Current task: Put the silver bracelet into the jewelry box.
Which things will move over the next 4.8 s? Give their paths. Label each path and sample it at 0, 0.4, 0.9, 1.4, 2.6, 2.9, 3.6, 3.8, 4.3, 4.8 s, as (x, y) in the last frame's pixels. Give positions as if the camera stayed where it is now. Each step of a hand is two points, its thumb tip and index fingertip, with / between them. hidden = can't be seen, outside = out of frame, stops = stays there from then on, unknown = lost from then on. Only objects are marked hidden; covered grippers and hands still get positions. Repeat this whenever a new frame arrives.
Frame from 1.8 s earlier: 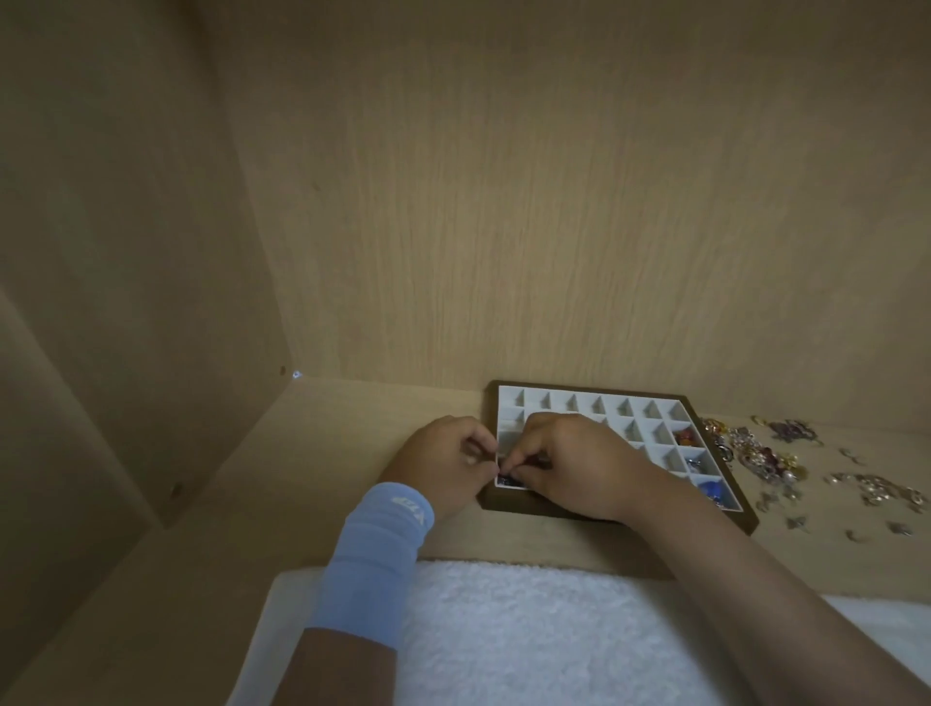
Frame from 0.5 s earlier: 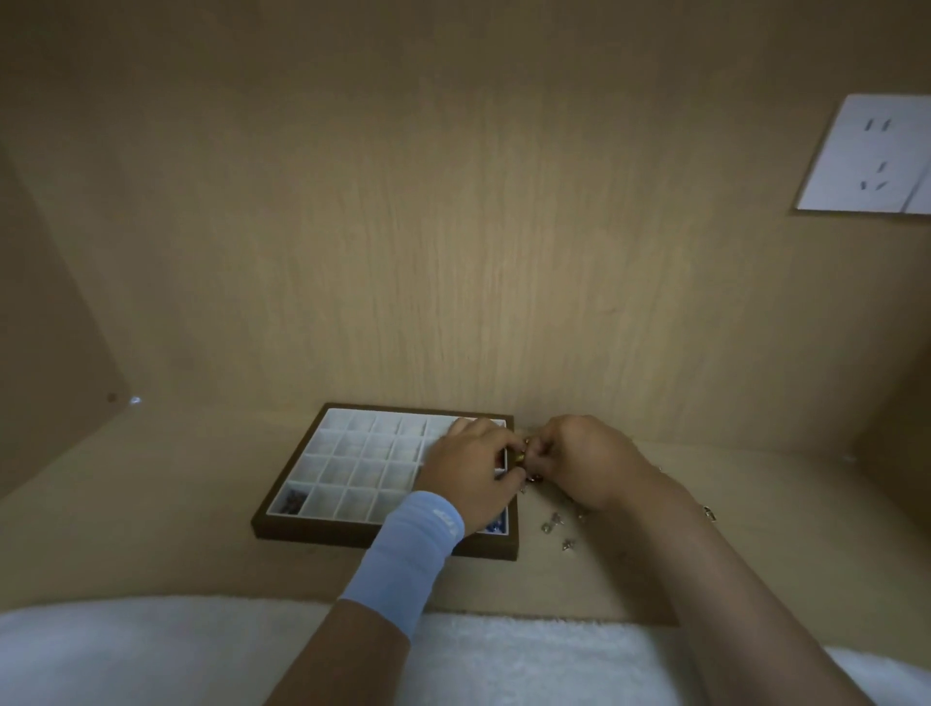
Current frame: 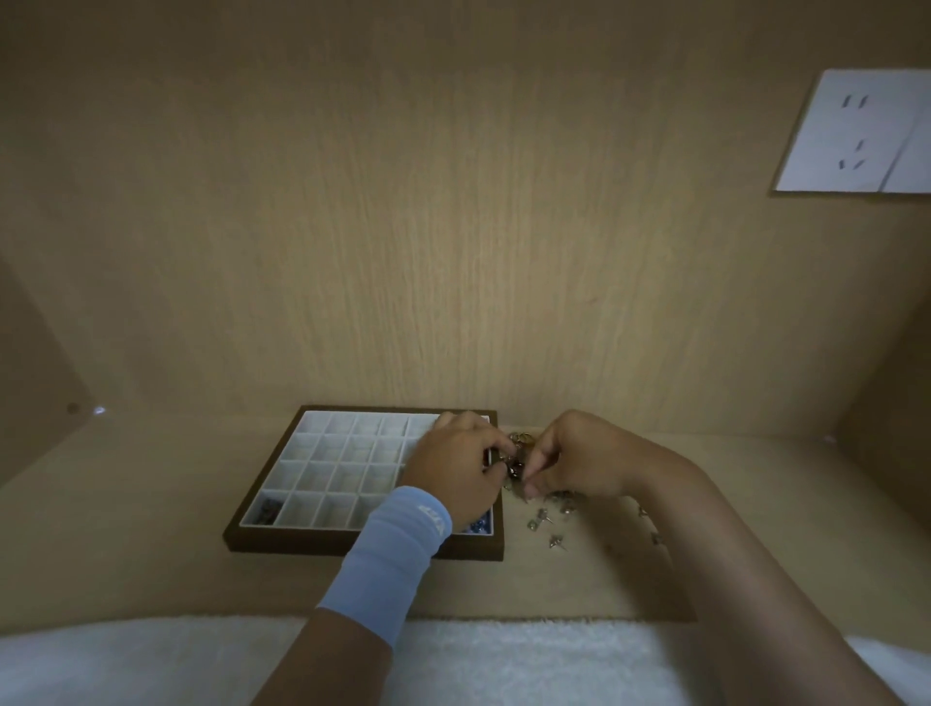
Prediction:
silver bracelet: (516, 467) (516, 461) (518, 397) (497, 392) (247, 439) (242, 442) (246, 457) (253, 476) (265, 478) (276, 479)
left hand: (504, 458)/(517, 445) (505, 458)/(513, 441) (515, 410)/(521, 396) (458, 394)/(453, 414) (184, 396)/(181, 421) (230, 382)/(237, 403) (188, 403)/(181, 425) (252, 414)/(247, 428) (230, 427)/(236, 435) (263, 451)/(269, 445)
right hand: (523, 492)/(520, 489) (518, 471)/(516, 464) (524, 377)/(527, 398) (512, 348)/(485, 388) (287, 450)/(282, 444) (262, 482)/(269, 476) (272, 469)/(271, 466) (254, 441)/(253, 431) (278, 470)/(278, 469) (288, 465)/(283, 472)

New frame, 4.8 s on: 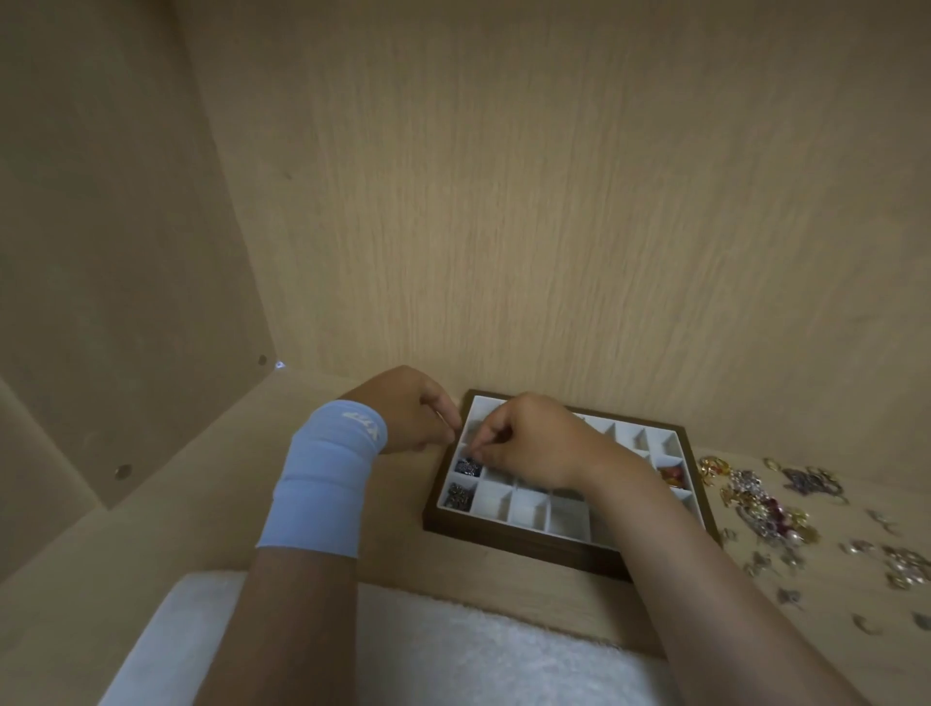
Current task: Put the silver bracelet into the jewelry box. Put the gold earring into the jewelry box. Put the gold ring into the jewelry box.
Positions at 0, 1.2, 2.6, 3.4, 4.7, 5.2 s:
gold hoop earring: hidden hidden (509, 430) (475, 445) stops
chunky gold ring: (711, 466) hidden hidden hidden (720, 454) (673, 416)
left hand: (452, 432)/(460, 428) (714, 453)/(719, 446) (459, 445)/(469, 420) (466, 448)/(474, 414) (703, 445)/(719, 436) (659, 410)/(668, 407)
right hand: (474, 451)/(468, 457) (728, 462)/(703, 459) (511, 439)/(516, 437) (528, 407)/(515, 409) (713, 431)/(704, 437) (675, 422)/(664, 421)

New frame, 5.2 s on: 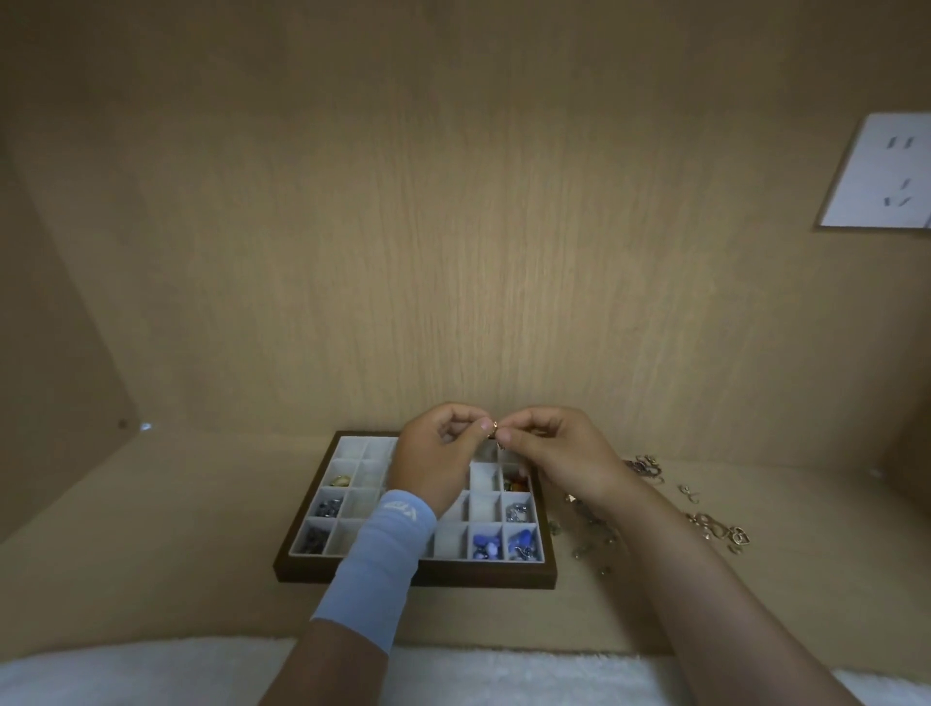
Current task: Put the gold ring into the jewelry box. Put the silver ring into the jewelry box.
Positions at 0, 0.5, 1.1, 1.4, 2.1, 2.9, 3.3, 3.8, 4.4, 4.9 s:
chunky gold ring: (495, 428) (380, 432) (349, 452) stops
silver ring: hidden hidden hidden hidden hidden hidden (520, 423) (471, 449) (481, 508) (477, 514)
left hand: (485, 424)/(489, 420) (332, 429)/(349, 419) (322, 453)/(333, 442) (321, 454)/(334, 440) (357, 439)/(364, 420) (552, 482)/(549, 432) (514, 428)/(523, 405) (466, 445)/(466, 436) (449, 489)/(463, 477) (446, 483)/(462, 472)
right hand: (498, 433)/(491, 433) (386, 429)/(380, 435) (348, 443)/(337, 447) (351, 445)/(339, 446) (434, 413)/(419, 410) (554, 458)/(549, 459) (528, 424)/(525, 437) (475, 454)/(465, 448) (482, 510)/(478, 510) (493, 474)/(491, 482)

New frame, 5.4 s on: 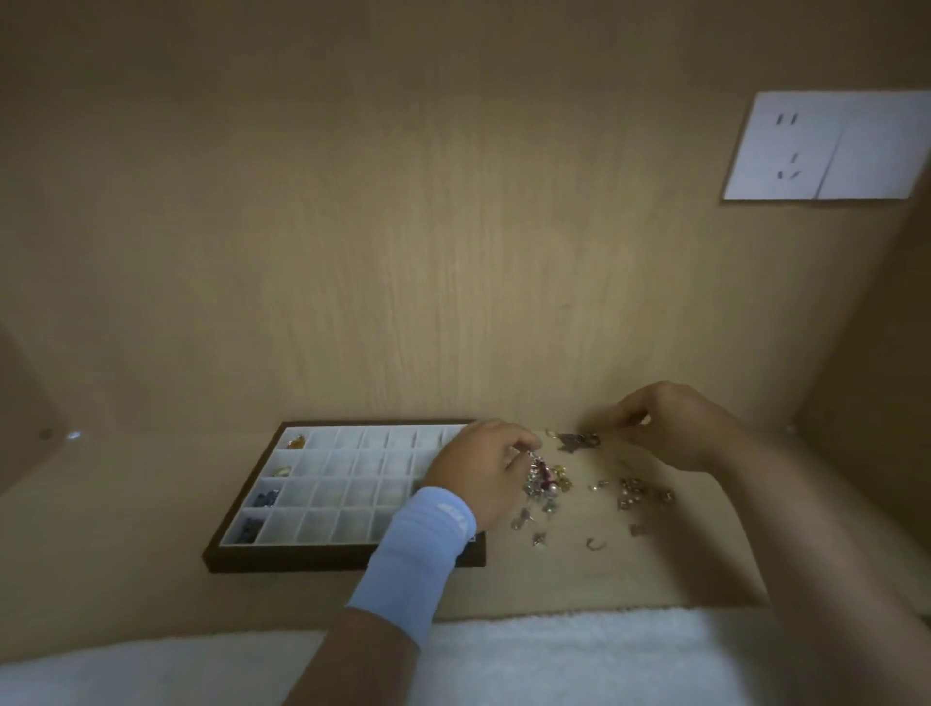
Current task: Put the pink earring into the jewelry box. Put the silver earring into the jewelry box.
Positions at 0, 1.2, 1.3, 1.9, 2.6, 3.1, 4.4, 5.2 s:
small pink earring: hidden (568, 433) (564, 425) (491, 431) (424, 457) hidden hidden hidden
small silver earring: (637, 530) (637, 530) (637, 530) hidden hidden hidden (508, 464) (415, 459)
left hand: (526, 450)/(542, 444) (569, 435)/(569, 425) (561, 427)/(561, 426) (484, 424)/(488, 428) (411, 461)/(415, 433) (410, 447)/(420, 426) (502, 476)/(510, 458) (409, 466)/(413, 456)
right hand: (622, 439)/(608, 442) (569, 444)/(572, 429) (564, 436)/(566, 423) (493, 437)/(486, 428) (428, 458)/(427, 458) (488, 430)/(483, 431) (511, 459)/(511, 472) (416, 467)/(412, 463)

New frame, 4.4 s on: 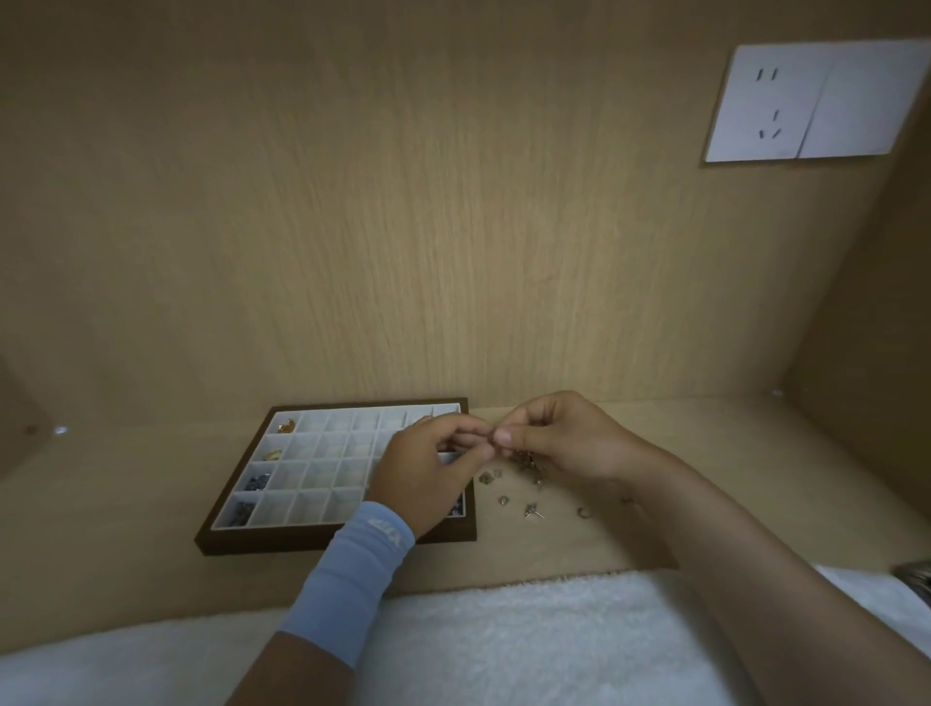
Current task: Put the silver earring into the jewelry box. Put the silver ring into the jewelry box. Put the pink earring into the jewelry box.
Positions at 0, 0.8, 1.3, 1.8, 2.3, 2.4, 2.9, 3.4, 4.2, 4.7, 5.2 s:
small silver earring: (492, 438) (395, 438) (369, 462) (371, 475) hidden hidden hidden hidden hidden hidden hidden
thin open silver ring: (583, 512) hidden hidden hidden hidden (532, 517) (466, 473) (414, 444) (384, 470) hidden hidden
pink stud earring: (531, 511) hidden hidden hidden hidden hidden hidden hidden hidden hidden (495, 500)
left hand: (487, 450)/(493, 433) (392, 445)/(395, 434) (346, 481)/(347, 451) (350, 477)/(357, 446) (480, 499)/(493, 478) (479, 503)/(491, 485) (455, 489)/(467, 470) (406, 454)/(402, 444) (363, 476)/(374, 458) (406, 484)/(409, 453) (456, 508)/(444, 457)
right hand: (494, 434)/(495, 446) (398, 445)/(393, 442) (377, 462)/(374, 466) (396, 449)/(387, 448) (537, 529)/(518, 511) (532, 524)/(517, 515) (463, 470)/(465, 487) (411, 464)/(408, 450) (375, 463)/(386, 471) (467, 452)/(460, 457) (493, 505)/(486, 501)

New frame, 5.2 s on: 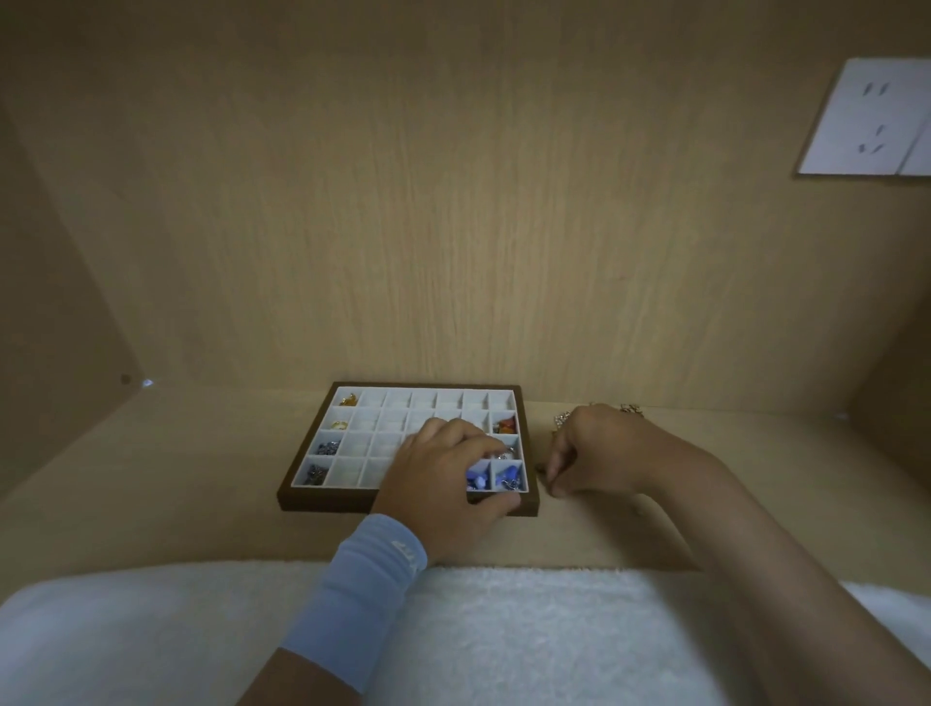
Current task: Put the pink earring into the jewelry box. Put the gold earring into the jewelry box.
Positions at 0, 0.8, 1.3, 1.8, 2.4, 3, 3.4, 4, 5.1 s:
pink stud earring: (551, 489) (462, 427) (438, 476) hidden hidden hidden (437, 480) hidden hidden
small gold earring: hidden hidden hidden hidden (541, 467) (472, 416) (436, 407) (445, 472) hidden
left hand: (520, 489)/(509, 441) (451, 430)/(460, 420) (407, 457)/(419, 426) (435, 456)/(451, 429) (517, 475)/(510, 433) (469, 431)/(471, 411) (428, 412)/(437, 407) (422, 464)/(438, 438) (511, 468)/(512, 436)
right hand: (552, 493)/(545, 488) (470, 425)/(464, 430) (438, 464)/(439, 467) (490, 419)/(477, 424) (551, 463)/(543, 463) (473, 411)/(469, 419) (446, 406)/(437, 409) (442, 463)/(452, 469) (537, 461)/(534, 460)

